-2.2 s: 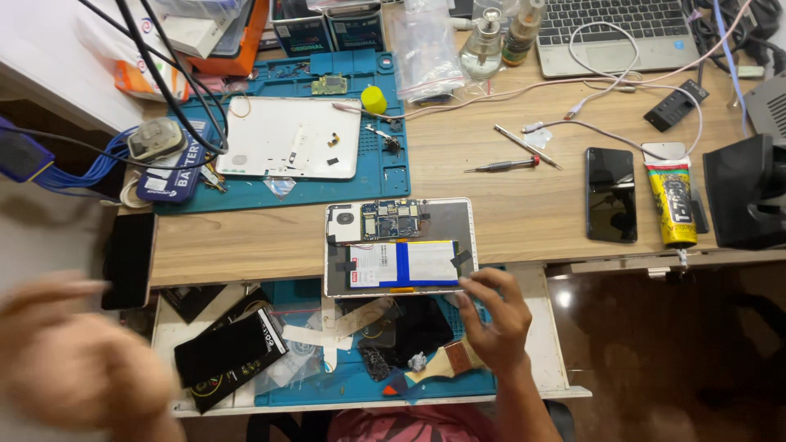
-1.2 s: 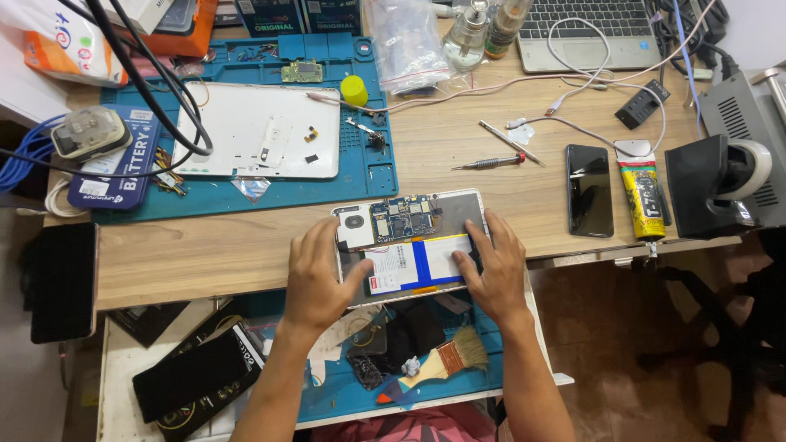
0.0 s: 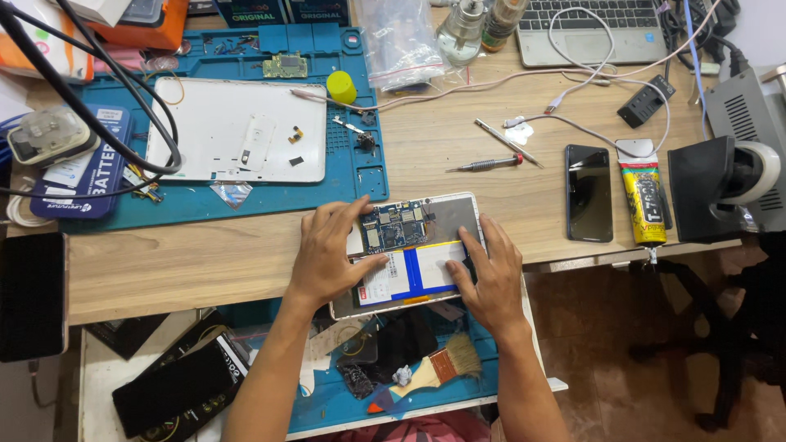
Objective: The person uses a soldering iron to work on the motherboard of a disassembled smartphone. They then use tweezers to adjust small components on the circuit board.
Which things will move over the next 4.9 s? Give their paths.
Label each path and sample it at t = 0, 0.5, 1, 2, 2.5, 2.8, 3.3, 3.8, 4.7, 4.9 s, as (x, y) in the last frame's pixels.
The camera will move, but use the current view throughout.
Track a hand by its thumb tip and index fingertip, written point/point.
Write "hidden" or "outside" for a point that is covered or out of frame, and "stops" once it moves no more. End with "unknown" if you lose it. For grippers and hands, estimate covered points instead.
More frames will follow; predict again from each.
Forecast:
left hand: (389, 267)/(367, 206) (381, 268)/(362, 211) (340, 263)/(355, 211) (361, 253)/(358, 214) (328, 249)/(350, 241) (331, 265)/(356, 258) (331, 275)/(355, 244) (339, 275)/(359, 247) (348, 278)/(370, 250) (349, 278)/(370, 249)
right hand: (450, 269)/(463, 237) (449, 270)/(462, 240) (415, 225)/(409, 201) (410, 232)/(407, 212) (425, 267)/(423, 245) (429, 278)/(433, 252) (427, 277)/(435, 249) (426, 280)/(425, 252) (417, 259)/(424, 229) (413, 245)/(419, 219)

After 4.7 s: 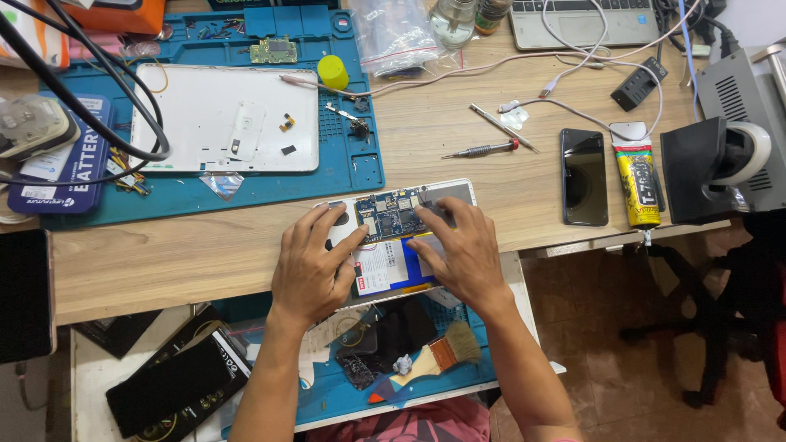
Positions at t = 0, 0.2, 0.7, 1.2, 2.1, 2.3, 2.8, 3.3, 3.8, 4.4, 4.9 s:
left hand: (346, 267)/(367, 239) (347, 268)/(367, 238) (346, 269)/(367, 237) (345, 271)/(366, 242) (346, 266)/(360, 235) (343, 217)/(355, 196) (353, 208)/(369, 188) (364, 219)/(368, 187) (358, 200)/(369, 185) (360, 250)/(374, 225) (376, 266)/(372, 244)
right hand: (415, 247)/(421, 217) (410, 233)/(416, 206) (404, 231)/(416, 198) (398, 230)/(405, 196) (399, 228)/(407, 196) (399, 229)/(409, 196) (399, 230)/(410, 197) (399, 230)/(410, 200) (399, 228)/(406, 199) (399, 229)/(405, 198) (418, 263)/(428, 231)

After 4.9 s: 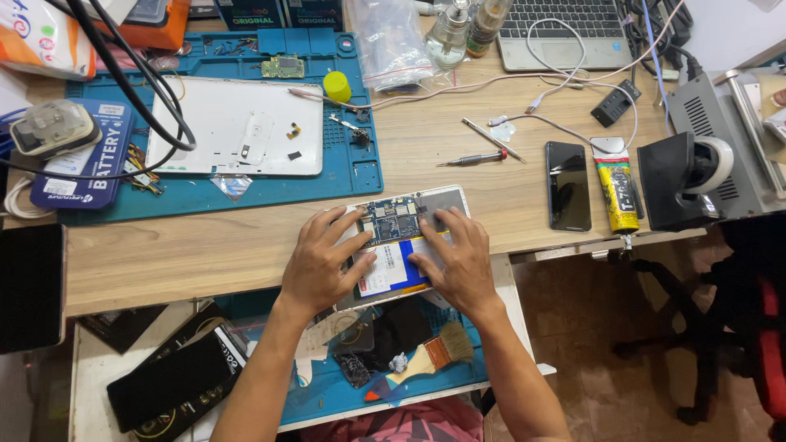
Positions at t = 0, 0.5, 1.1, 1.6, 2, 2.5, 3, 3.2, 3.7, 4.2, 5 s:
opened tablet with exposed circuit board and battery: (398, 247) (400, 246) (402, 245) (403, 245) (403, 245) (403, 244) (406, 239) (402, 234) stops
left hand: (374, 262)/(371, 242) (384, 265)/(371, 229) (401, 253)/(394, 228) (406, 244)/(401, 222) (409, 251)/(405, 222) (409, 253)/(405, 224) (400, 257)/(389, 217) (390, 264)/(378, 228) (396, 255)/(385, 227) stops
right hand: (414, 261)/(423, 232) (406, 263)/(413, 230) (428, 247)/(434, 235) (414, 260)/(420, 232) (415, 258)/(425, 231) (411, 262)/(417, 234) (413, 264)/(418, 227) (406, 250)/(413, 219) (398, 239)/(409, 219) (399, 236)/(410, 217) (406, 237)/(413, 203)

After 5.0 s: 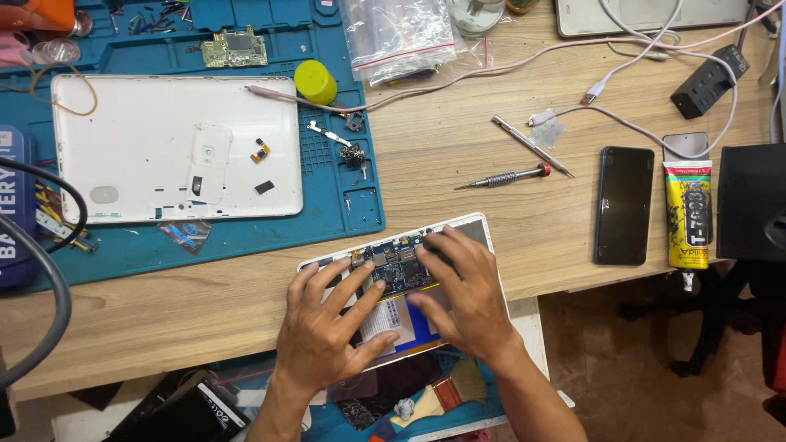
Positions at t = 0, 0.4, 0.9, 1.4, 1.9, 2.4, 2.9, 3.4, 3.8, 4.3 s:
opened tablet with exposed circuit board and battery: (404, 296) (399, 300) (399, 303) (400, 303) (400, 303) (396, 304) stops
left hand: (400, 340)/(381, 294) (394, 351)/(378, 299) (394, 349)/(376, 302) (392, 348)/(375, 301) (392, 347)/(372, 297) (392, 344)/(372, 296) (386, 339)/(368, 300) stops
right hand: (410, 306)/(419, 259) (404, 289)/(420, 250) (402, 291)/(423, 251) (402, 287)/(422, 252) (405, 278)/(420, 246) (404, 275)/(409, 265) (405, 276)/(407, 266) (393, 277)/(360, 267) (400, 277)/(355, 256) (395, 279)/(356, 257)

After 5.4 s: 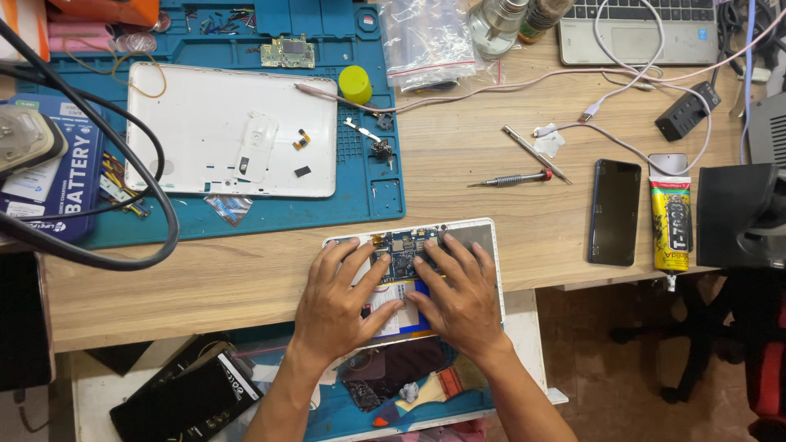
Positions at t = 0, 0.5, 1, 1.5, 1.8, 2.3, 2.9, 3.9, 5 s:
opened tablet with exposed circuit board and battery: (414, 284) (416, 286) (415, 304) (410, 344) (404, 361) (402, 374) (409, 368) (408, 338) (416, 321)
left hand: (403, 308)/(390, 266) (360, 331)/(339, 296) (332, 351)/(310, 347) (380, 339)/(308, 272) (379, 356)/(315, 270) (383, 373)/(329, 271) (388, 378)/(327, 274) (388, 348)/(306, 317) (402, 302)/(331, 283)
right hand: (407, 302)/(415, 269) (488, 312)/(512, 281) (478, 343)/(494, 295) (433, 401)/(475, 357) (424, 424)/(431, 392) (430, 430)/(433, 422) (432, 417)/(440, 408) (447, 366)/(468, 331) (457, 346)/(512, 285)

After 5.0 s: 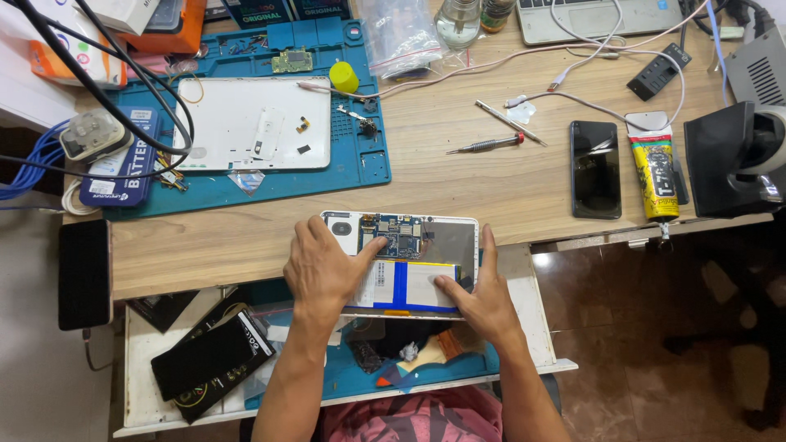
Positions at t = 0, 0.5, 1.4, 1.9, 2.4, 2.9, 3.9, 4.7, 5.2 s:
opened tablet with exposed circuit board and battery: (399, 264) (404, 252) (405, 248) (402, 247) stops
silver precision screwdriver with red cap: (488, 145) (488, 145) (488, 145) (488, 145) (488, 145) (488, 145) (487, 155) (416, 190) (396, 192)
left hand: (384, 244)/(325, 234) (390, 234)/(329, 228) (392, 232)/(333, 225) (383, 240)/(360, 222) (389, 257)/(379, 235) (389, 264)/(378, 234) stops
right hand: (437, 284)/(489, 232) (446, 263)/(483, 222) (458, 250)/(489, 223) (398, 266)/(413, 232) (400, 266)/(414, 234) (400, 267)/(414, 234) (484, 162)/(476, 157) (411, 202)/(407, 192) (388, 199)/(388, 197)

